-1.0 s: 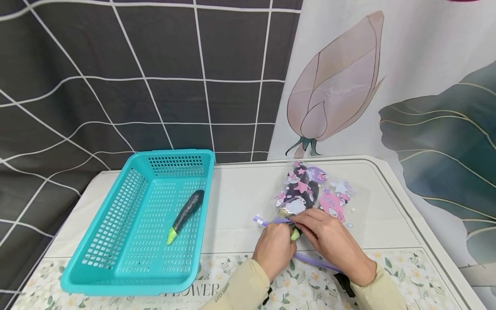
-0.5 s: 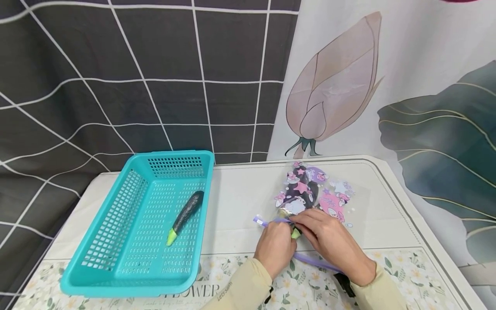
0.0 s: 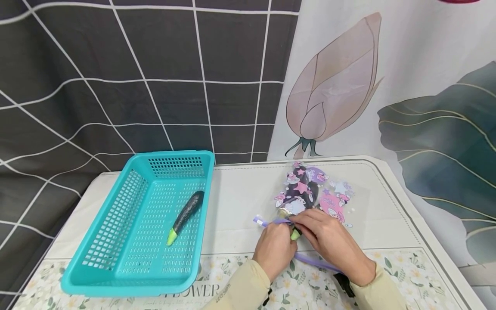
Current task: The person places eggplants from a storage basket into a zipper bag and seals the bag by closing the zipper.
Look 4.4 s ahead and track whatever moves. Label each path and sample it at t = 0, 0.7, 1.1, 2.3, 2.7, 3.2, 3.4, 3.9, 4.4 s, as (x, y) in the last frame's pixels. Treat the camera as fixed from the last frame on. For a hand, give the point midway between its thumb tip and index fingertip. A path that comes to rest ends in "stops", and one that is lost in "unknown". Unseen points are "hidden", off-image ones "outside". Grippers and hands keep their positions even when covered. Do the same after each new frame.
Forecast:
left hand: (295, 242) (291, 249) (288, 244) (271, 235) (258, 230) (241, 226) (233, 224) (219, 223) (204, 223)

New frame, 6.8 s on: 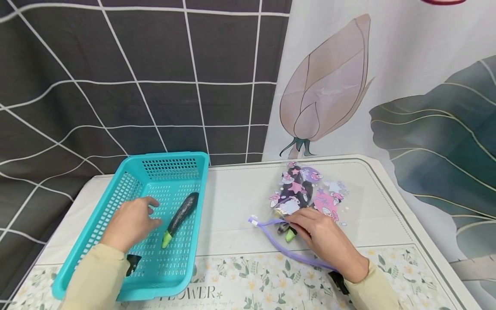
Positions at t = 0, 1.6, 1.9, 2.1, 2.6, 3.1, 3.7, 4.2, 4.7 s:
dark eggplant with green stem: (181, 216) (181, 216) (181, 216) (181, 216) (181, 216) (181, 216) (178, 212) (175, 210) (172, 208)
left hand: (160, 216) (167, 232) (168, 235) (169, 238) (169, 237) (169, 237) (167, 235) (164, 234) (160, 234)

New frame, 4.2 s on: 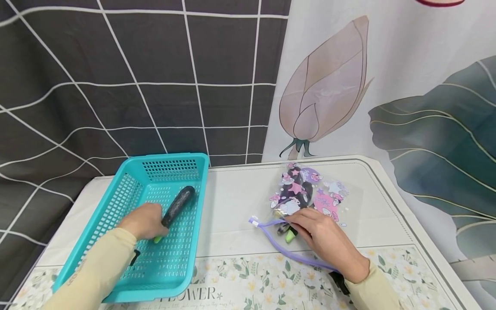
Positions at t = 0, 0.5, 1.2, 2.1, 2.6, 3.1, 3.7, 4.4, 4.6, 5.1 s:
dark eggplant with green stem: (175, 210) (172, 209) (164, 203) (161, 198) (162, 199) (172, 202) (183, 209) (198, 217) (202, 221) (215, 230)
left hand: (164, 235) (160, 236) (154, 232) (148, 225) (148, 226) (156, 231) (166, 238) (181, 248) (186, 252) (197, 262)

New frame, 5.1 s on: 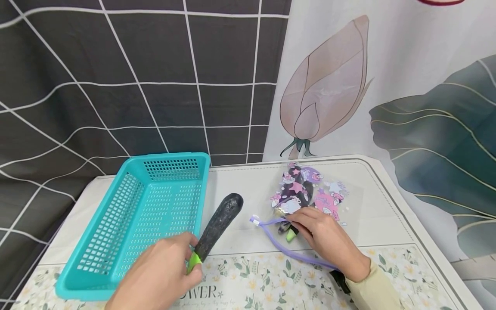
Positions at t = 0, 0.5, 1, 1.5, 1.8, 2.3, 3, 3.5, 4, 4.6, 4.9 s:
dark eggplant with green stem: (216, 229) (228, 239) (239, 247) (244, 249) (245, 249) (256, 253) (266, 252) (273, 248) (278, 244) (283, 239) (286, 236)
left hand: (199, 261) (211, 271) (220, 277) (226, 281) (228, 280) (238, 283) (250, 285) (255, 283) (260, 278) (265, 272) (270, 269)

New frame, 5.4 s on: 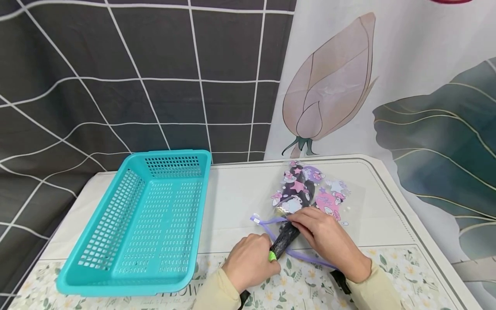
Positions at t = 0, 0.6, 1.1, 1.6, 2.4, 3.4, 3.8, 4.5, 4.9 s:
dark eggplant with green stem: (290, 232) (292, 230) (293, 230) (295, 229) (300, 225) (310, 215) (314, 212) stops
left hand: (275, 265) (277, 259) (280, 256) (283, 255) (288, 248) (291, 248) (295, 245) (297, 238) (291, 240)

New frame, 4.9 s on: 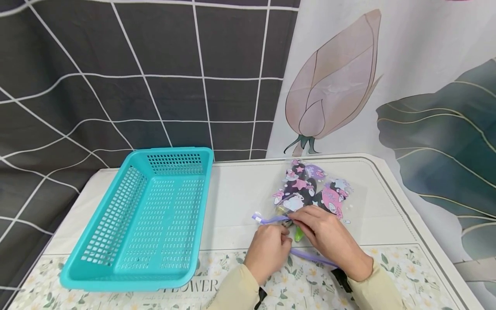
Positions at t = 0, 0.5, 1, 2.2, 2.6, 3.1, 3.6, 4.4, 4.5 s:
left hand: (292, 238) (275, 229) (259, 219) (267, 228) (271, 231) (274, 231) stops
right hand: (296, 222) (296, 221) (295, 223) (276, 236) (278, 235) (277, 234) (278, 234) (281, 233) (282, 233)

